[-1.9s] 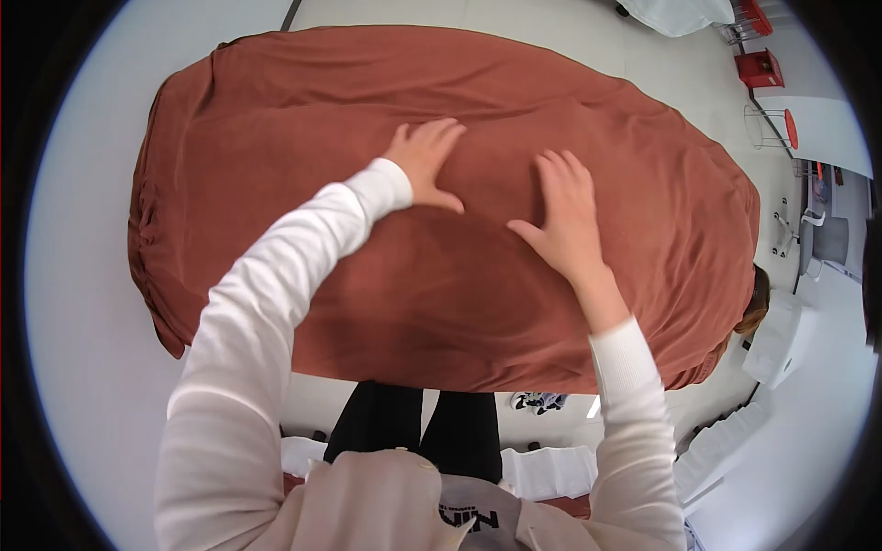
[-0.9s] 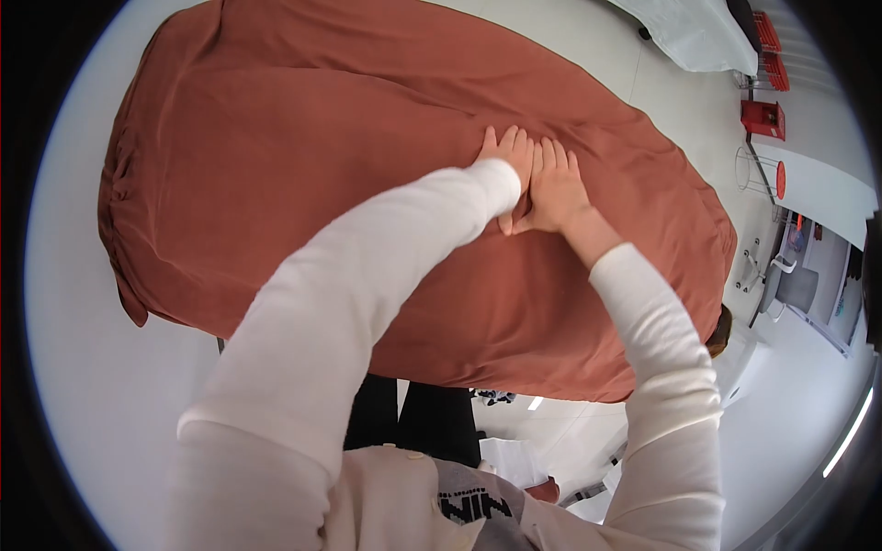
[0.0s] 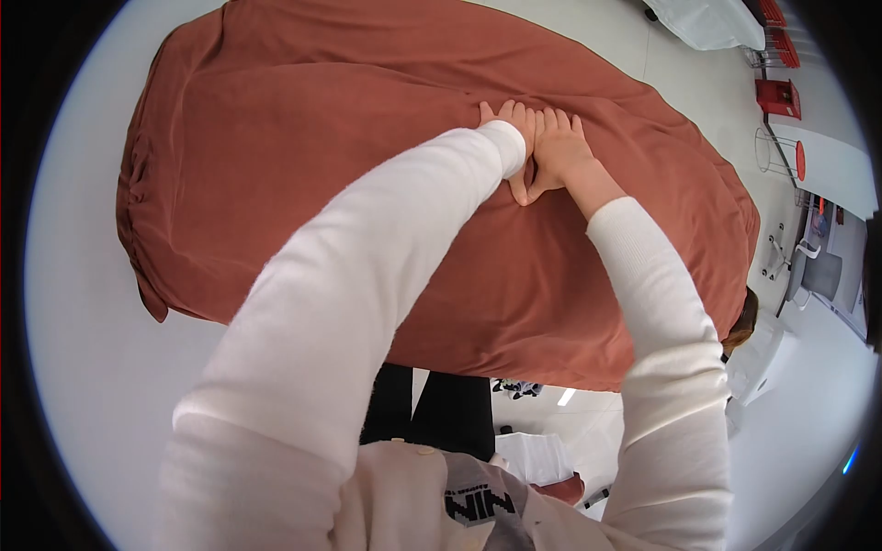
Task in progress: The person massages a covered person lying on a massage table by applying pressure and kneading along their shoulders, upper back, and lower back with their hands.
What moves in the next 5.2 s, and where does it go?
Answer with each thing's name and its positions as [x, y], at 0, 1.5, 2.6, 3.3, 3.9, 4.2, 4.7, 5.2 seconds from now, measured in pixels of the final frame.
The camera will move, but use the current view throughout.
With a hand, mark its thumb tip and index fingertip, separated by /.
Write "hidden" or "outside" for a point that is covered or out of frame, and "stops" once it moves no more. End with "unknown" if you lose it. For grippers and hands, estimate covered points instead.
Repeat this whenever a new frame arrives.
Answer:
rust-brown sheet: [444, 179] [445, 175] [438, 175] [440, 183] [485, 197] [502, 207] [475, 194] [433, 176]
left hand: [518, 199]/[529, 111] [513, 200]/[530, 112] [514, 193]/[523, 131] [516, 197]/[528, 124] [517, 204]/[534, 127] [519, 202]/[536, 145] [492, 194]/[518, 113] [492, 198]/[513, 128]
right hand: [535, 195]/[540, 112] [532, 196]/[534, 119] [531, 190]/[536, 134] [534, 187]/[539, 123] [530, 192]/[540, 127] [536, 201]/[545, 162] [532, 199]/[534, 116] [521, 201]/[525, 135]

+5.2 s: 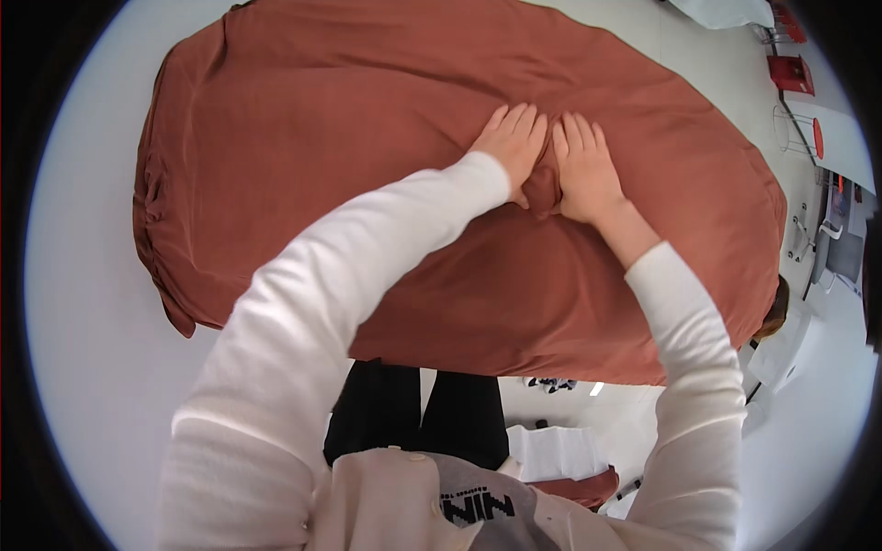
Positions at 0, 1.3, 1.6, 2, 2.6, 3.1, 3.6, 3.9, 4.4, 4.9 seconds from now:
rust-brown sheet: [462, 176] [458, 175] [458, 176] [443, 168] [431, 176] [436, 176] [441, 171] [427, 176] [431, 179] [437, 176]
left hand: [525, 196]/[542, 121] [486, 179]/[502, 107] [489, 187]/[503, 124] [487, 179]/[501, 103] [483, 182]/[497, 105] [486, 176]/[499, 127] [493, 178]/[494, 110] [484, 196]/[501, 123] [491, 183]/[496, 127] [492, 185]/[499, 106]
right hand: [555, 197]/[555, 129] [518, 186]/[520, 104] [510, 195]/[517, 142] [516, 180]/[516, 101] [511, 182]/[511, 104] [504, 186]/[508, 134] [510, 175]/[514, 116] [512, 196]/[509, 129] [515, 184]/[513, 126] [521, 184]/[509, 101]

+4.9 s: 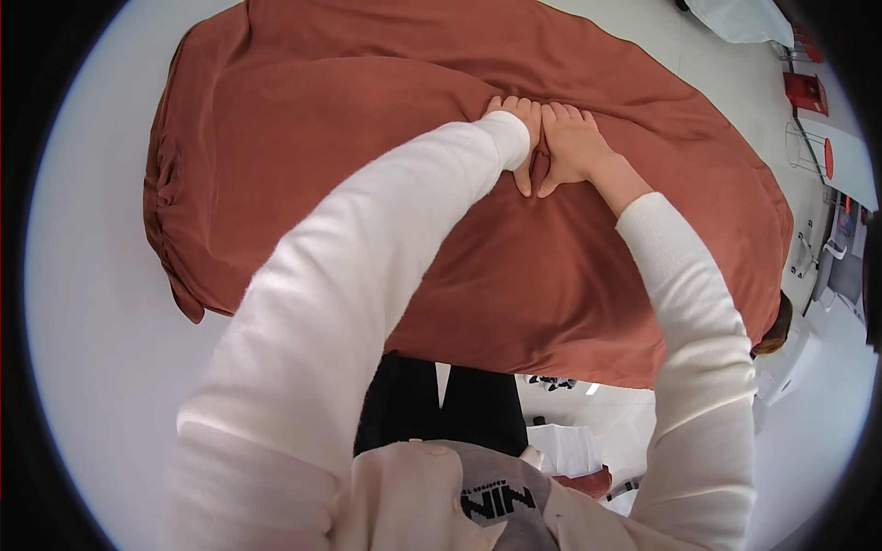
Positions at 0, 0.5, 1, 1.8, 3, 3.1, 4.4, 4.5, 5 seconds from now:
rust-brown sheet: [469, 176] [470, 175] [479, 176] [486, 178] [499, 184] [499, 185] [454, 174] [445, 170] [428, 170]
left hand: [522, 189]/[533, 111] [516, 190]/[539, 124] [522, 180]/[537, 125] [522, 186]/[535, 134] [528, 187]/[542, 114] [529, 187]/[542, 117] [447, 160]/[486, 91] [446, 163]/[480, 96] [449, 166]/[479, 114]
right hand: [550, 190]/[544, 109] [535, 191]/[547, 128] [540, 186]/[546, 135] [540, 186]/[547, 134] [549, 182]/[553, 116] [551, 185]/[554, 123] [497, 180]/[516, 120] [476, 173]/[498, 107] [482, 178]/[494, 122]

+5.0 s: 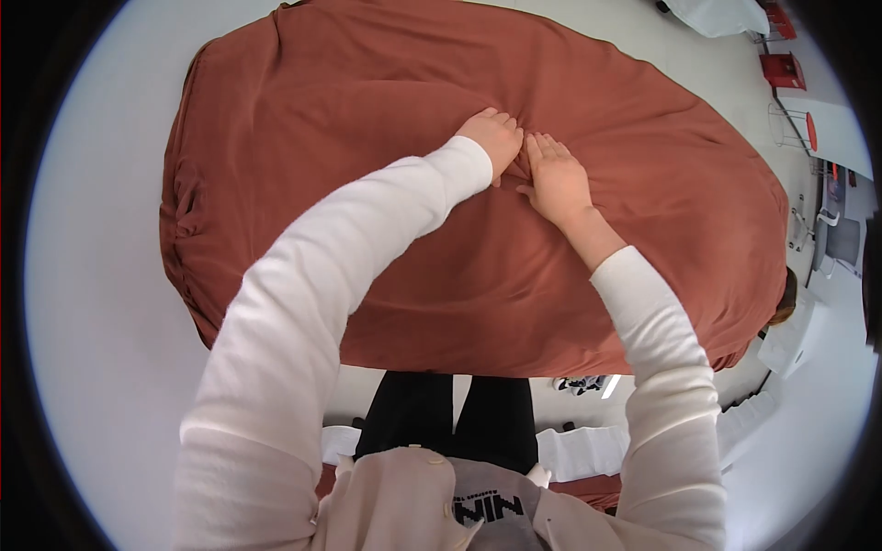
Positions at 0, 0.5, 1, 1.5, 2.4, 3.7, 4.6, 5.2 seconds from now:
rust-brown sheet: [473, 186] [467, 186] [488, 189] [513, 193] [489, 183] [492, 180] [480, 179] [474, 177]
left hand: [493, 181]/[516, 131] [492, 178]/[514, 121] [485, 177]/[512, 115] [487, 179]/[510, 129] [486, 154]/[509, 90] [479, 176]/[498, 118] [481, 173]/[502, 122] [484, 180]/[506, 118]
right hand: [522, 191]/[532, 138] [525, 191]/[529, 131] [520, 189]/[525, 129] [518, 186]/[525, 141] [539, 178]/[545, 131] [521, 189]/[525, 122] [510, 185]/[522, 129] [517, 190]/[525, 124]

